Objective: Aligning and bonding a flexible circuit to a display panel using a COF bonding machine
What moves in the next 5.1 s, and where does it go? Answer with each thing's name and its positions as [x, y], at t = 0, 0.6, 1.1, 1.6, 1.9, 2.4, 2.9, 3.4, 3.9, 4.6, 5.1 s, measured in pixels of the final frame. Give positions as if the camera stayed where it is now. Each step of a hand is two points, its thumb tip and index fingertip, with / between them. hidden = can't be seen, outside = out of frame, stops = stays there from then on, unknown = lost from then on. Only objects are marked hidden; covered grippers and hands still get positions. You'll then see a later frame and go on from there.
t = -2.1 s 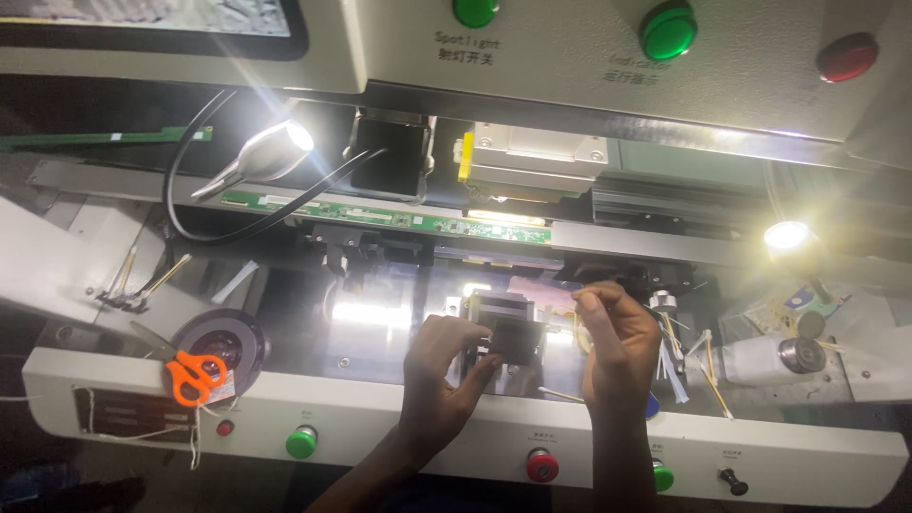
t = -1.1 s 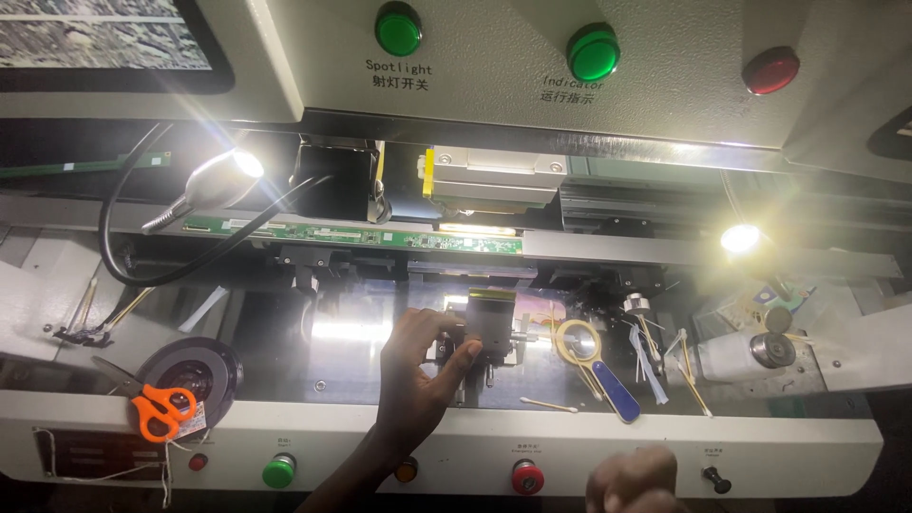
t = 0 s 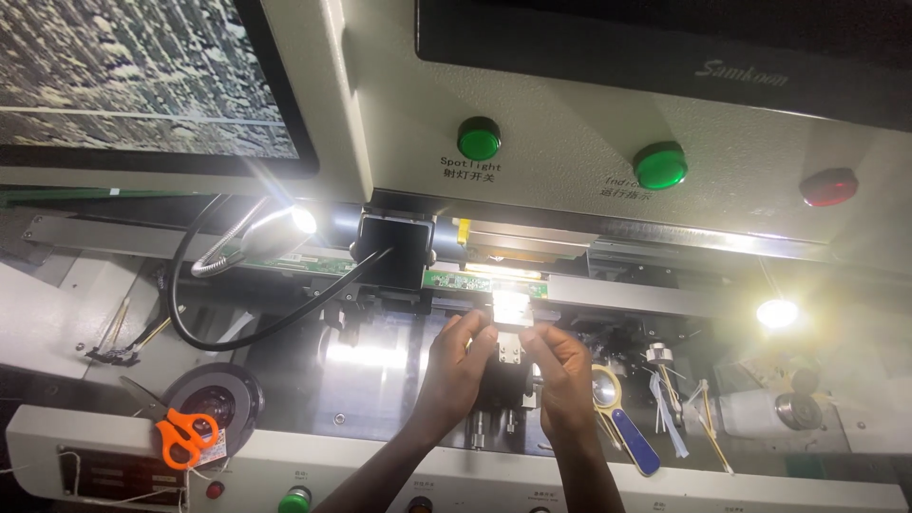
thin translucent strip: hidden hidden hidden hidden hidden hidden hidden hidden [581, 380] [589, 393] [573, 411]
left hand: [488, 328]/[477, 353] [489, 314]/[484, 333] [490, 311]/[490, 328] [489, 311]/[485, 330] [489, 313]/[490, 328] [489, 316]/[497, 329] [489, 316]/[499, 329] [491, 312]/[501, 327] [475, 316]/[490, 311] [422, 387]/[438, 372] [500, 414]/[501, 415]
right hand: [523, 331]/[519, 353] [519, 314]/[513, 333] [518, 311]/[507, 326] [516, 313]/[506, 325] [515, 313]/[505, 325] [515, 316]/[508, 324] [514, 317]/[508, 324] [514, 314]/[506, 320] [574, 347]/[567, 340] [580, 383]/[583, 376] [600, 414]/[599, 422]

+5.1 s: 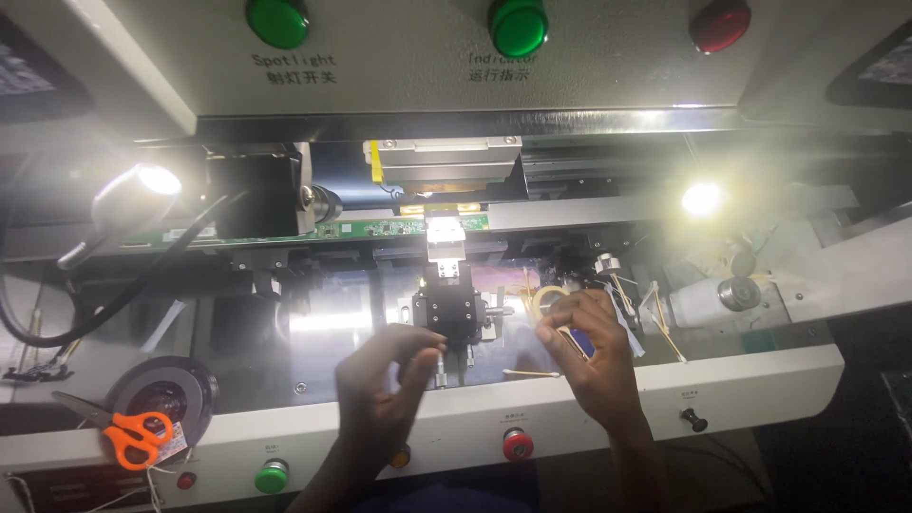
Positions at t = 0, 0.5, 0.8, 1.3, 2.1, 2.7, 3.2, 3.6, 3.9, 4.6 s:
thin translucent strip: [521, 332] [486, 366] [491, 370] [482, 348] [447, 216] [442, 204] stops
left hand: [435, 349]/[440, 350] [487, 364]/[485, 367] [473, 360]/[470, 365] [455, 339]/[457, 345] [416, 226]/[417, 224] [417, 207]/[402, 205] [418, 208]/[403, 206] [413, 212]/[407, 207] stops
right hand: [543, 330]/[545, 338] [496, 371]/[511, 384] [506, 371]/[516, 385] [507, 351]/[524, 370] [480, 219]/[486, 219] [473, 203]/[484, 205] stops

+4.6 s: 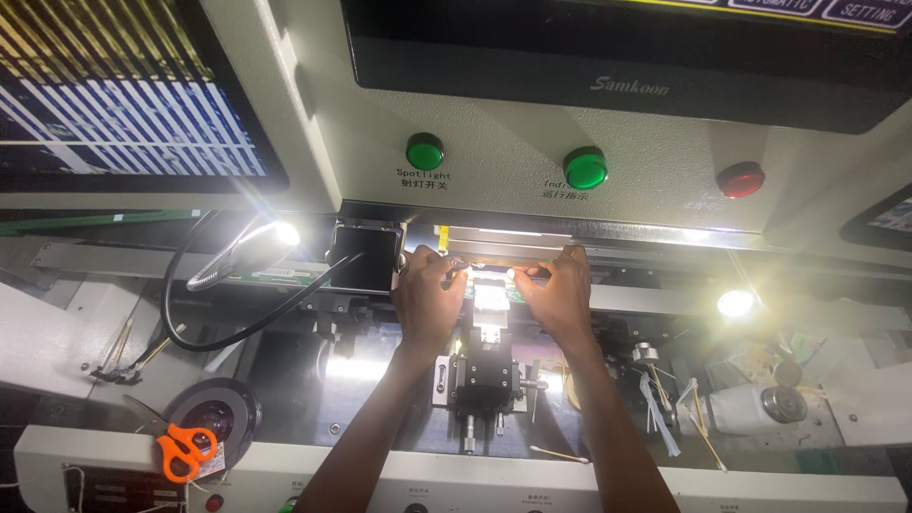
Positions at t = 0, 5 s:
right hand: [520, 276]/[528, 276] [549, 369]/[541, 371]

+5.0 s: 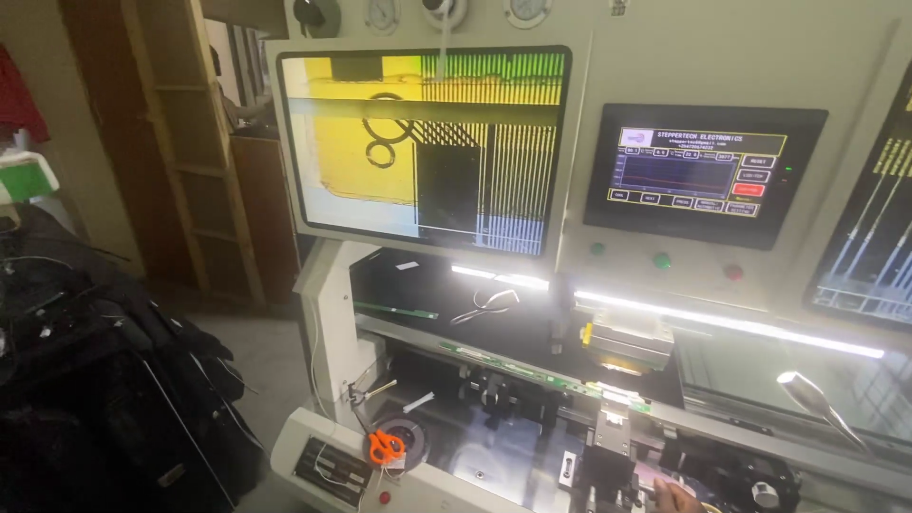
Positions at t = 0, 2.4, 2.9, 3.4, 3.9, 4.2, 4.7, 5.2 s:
silver micrometer knob: [653, 493] [658, 472] stops

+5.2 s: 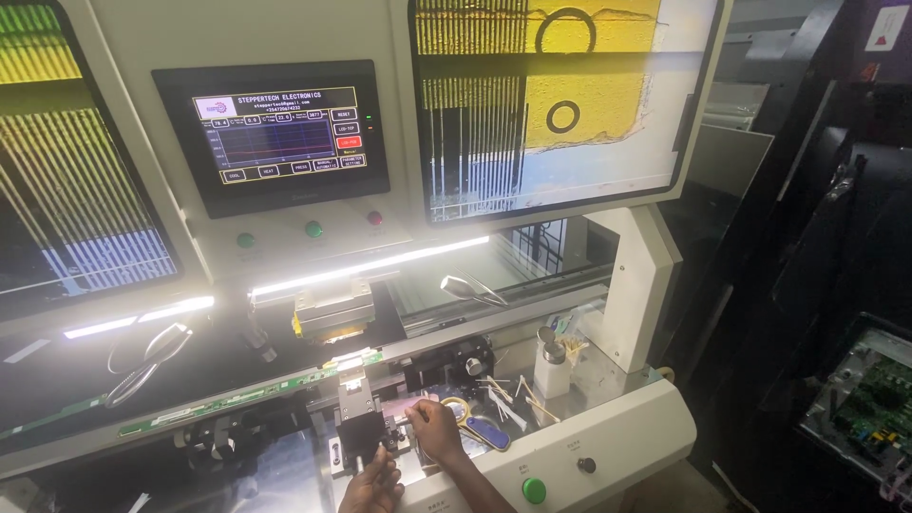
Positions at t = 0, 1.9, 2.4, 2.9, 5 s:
right hand: [407, 407]/[414, 424] [405, 410]/[402, 418] [408, 412]/[403, 414] [407, 409]/[402, 416] [400, 409]/[395, 412]

